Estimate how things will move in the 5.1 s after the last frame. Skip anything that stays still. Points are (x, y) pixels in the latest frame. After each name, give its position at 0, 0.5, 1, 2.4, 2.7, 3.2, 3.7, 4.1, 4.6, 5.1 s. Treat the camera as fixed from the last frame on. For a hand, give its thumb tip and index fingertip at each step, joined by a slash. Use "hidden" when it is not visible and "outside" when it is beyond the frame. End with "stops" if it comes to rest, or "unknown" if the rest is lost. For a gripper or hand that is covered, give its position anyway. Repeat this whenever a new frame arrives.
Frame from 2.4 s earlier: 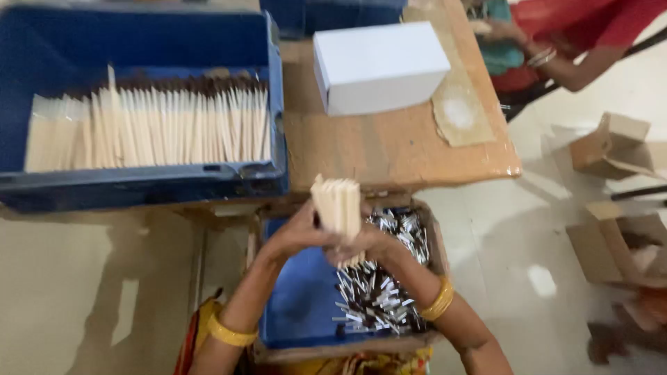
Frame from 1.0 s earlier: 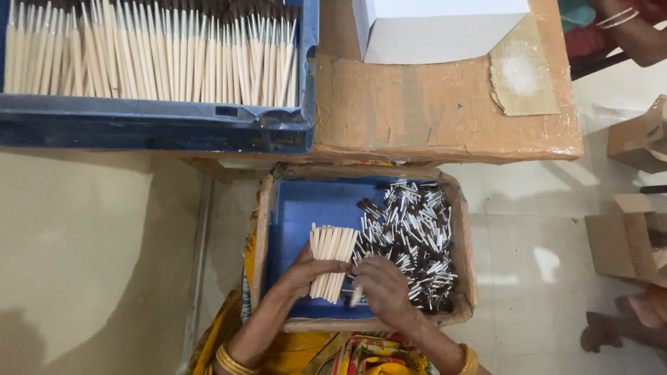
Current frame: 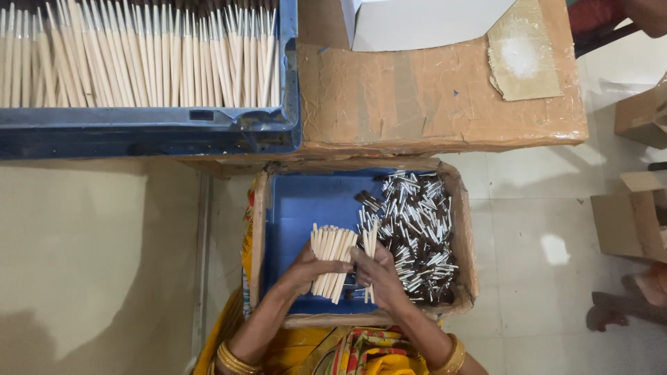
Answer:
bundle of wooden brush handles: (336, 262) (328, 259) (331, 258) (332, 274) (326, 273) (327, 274) (337, 273) (342, 273) (342, 271) (336, 273)
left hand: (347, 266)/(346, 242) (340, 257)/(340, 242) (344, 256)/(343, 237) (342, 276)/(336, 254) (337, 272)/(336, 254) (340, 271)/(324, 247) (345, 276)/(332, 248) (346, 278)/(342, 257) (343, 276)/(340, 258) (342, 270)/(321, 250)
right hand: (357, 250)/(355, 245) (349, 279)/(344, 270) (356, 277)/(340, 267) (359, 254)/(358, 259) (345, 293)/(338, 282) (351, 278)/(354, 267) (350, 261)/(365, 253) (349, 266)/(374, 252) (356, 260)/(356, 265) (353, 287)/(352, 277)

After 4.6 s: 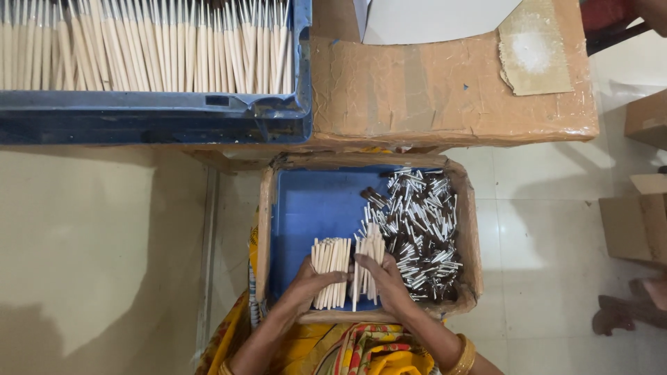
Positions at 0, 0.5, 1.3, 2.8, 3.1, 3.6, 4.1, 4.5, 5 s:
bundle of wooden brush handles: (344, 271) (337, 273) (338, 273) (336, 282) (352, 270) (341, 286) (340, 285) (352, 272) (344, 290)
left hand: (345, 276)/(342, 258) (343, 270)/(323, 250) (342, 272)/(332, 255) (343, 269)/(341, 257) (347, 274)/(347, 252) (350, 273)/(317, 256) (339, 269)/(338, 252) (347, 277)/(341, 254) (338, 281)/(342, 256)
right hand: (357, 260)/(357, 265) (354, 287)/(353, 277) (375, 252)/(369, 250) (351, 294)/(347, 286) (357, 263)/(357, 257) (349, 305)/(351, 273) (363, 295)/(350, 285) (351, 272)/(354, 270) (352, 300)/(350, 277)

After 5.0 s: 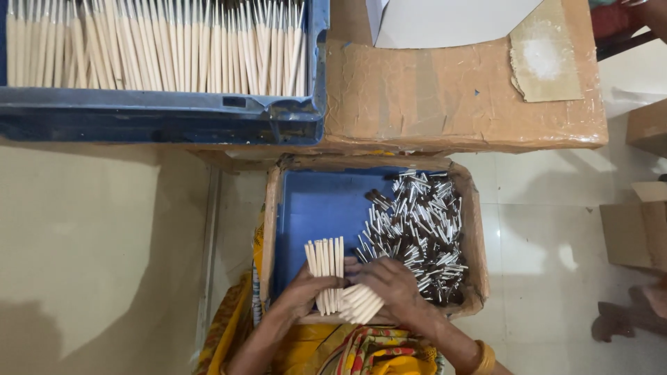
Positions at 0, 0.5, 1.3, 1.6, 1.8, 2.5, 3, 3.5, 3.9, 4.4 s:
bundle of wooden brush handles: (346, 290) (373, 268) (360, 268) (357, 268) (358, 267) (357, 267) (381, 266) (348, 295) (371, 267) (364, 261)
right hand: (355, 300)/(353, 277) (366, 268)/(369, 250) (350, 273)/(355, 251) (345, 270)/(347, 254) (348, 268)/(354, 249) (345, 275)/(352, 251) (369, 281)/(388, 259) (362, 291)/(344, 279) (356, 272)/(362, 252) (349, 273)/(358, 247)

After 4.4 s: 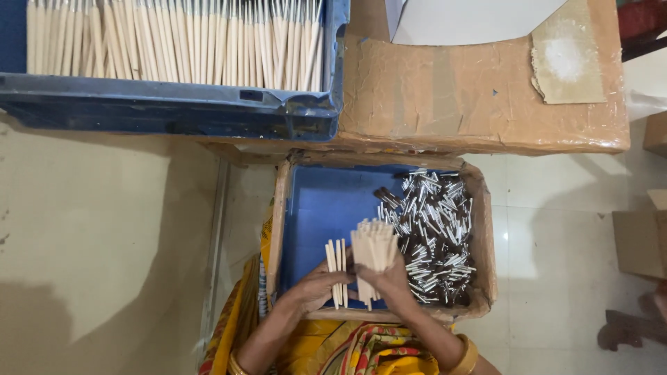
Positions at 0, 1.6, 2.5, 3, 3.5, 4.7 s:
bundle of wooden brush handles: (372, 260) (389, 258) (401, 250) (408, 259) (471, 202) (453, 104)
left hand: (354, 279)/(363, 258) (358, 277)/(370, 247) (387, 274)/(391, 243) unknown
right hand: (358, 272)/(367, 246) (370, 264)/(375, 250) (381, 257)/(390, 236) (393, 258)/(399, 237) (448, 209)/(454, 171) (420, 127)/(430, 91)

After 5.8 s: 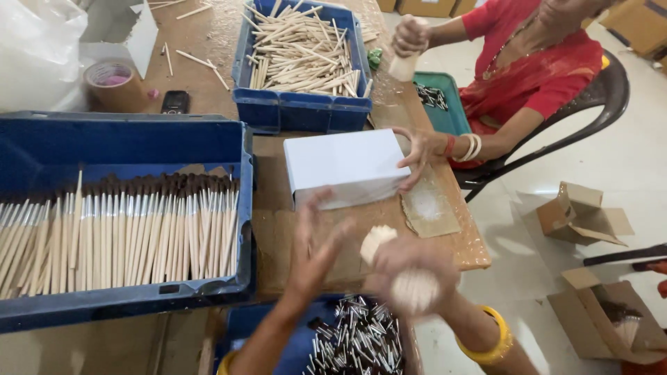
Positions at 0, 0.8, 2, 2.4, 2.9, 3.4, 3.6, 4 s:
bundle of wooden brush handles: (398, 269) (397, 233) (401, 235) (407, 239) (400, 241) (390, 242) stops
white cardboard box: (346, 169) (346, 169) (346, 169) (358, 170) (363, 188) (333, 148) (333, 171) (348, 172)
left hand: (353, 228)/(330, 192) (303, 192)/(289, 171) (323, 194)/(303, 168) (335, 160)/(314, 137) (352, 239)/(313, 158) (306, 178)/(275, 157) (300, 192)/(274, 173) (336, 191)/(293, 157)
right hand: (372, 288)/(379, 271) (376, 222)/(386, 221) (377, 225)/(389, 222) (383, 229)/(396, 226) (376, 231)/(387, 229) (368, 233)/(380, 228) stops

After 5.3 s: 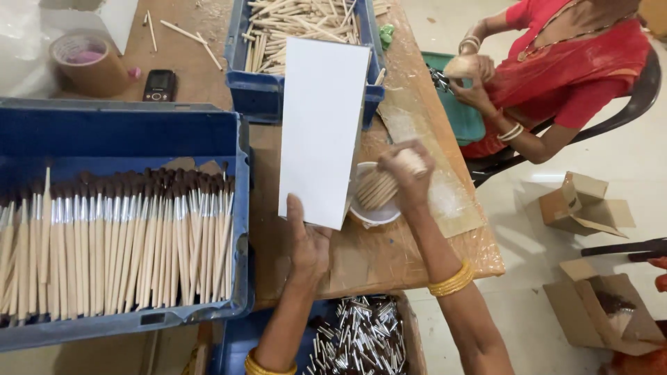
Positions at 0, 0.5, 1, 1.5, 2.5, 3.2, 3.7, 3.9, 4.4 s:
bundle of wooden brush handles: (391, 179) (475, 175) (478, 185) (485, 188) (512, 229) outside outside outside outside
white cardboard box: (323, 133) (325, 139) (368, 183) (356, 180) (326, 164) stops
left hand: (288, 204)/(302, 185) (285, 214)/(287, 193) (372, 249)/(322, 196) (365, 236)/(331, 185) (443, 255)/(446, 236) outside outside outside outside
right hand: (383, 159)/(391, 155) (509, 143)/(510, 154) (470, 166)/(481, 164) (475, 168)/(487, 167) (509, 207)/(523, 206) outside (351, 331)/(344, 320) (351, 330)/(346, 317) (349, 340)/(350, 336)

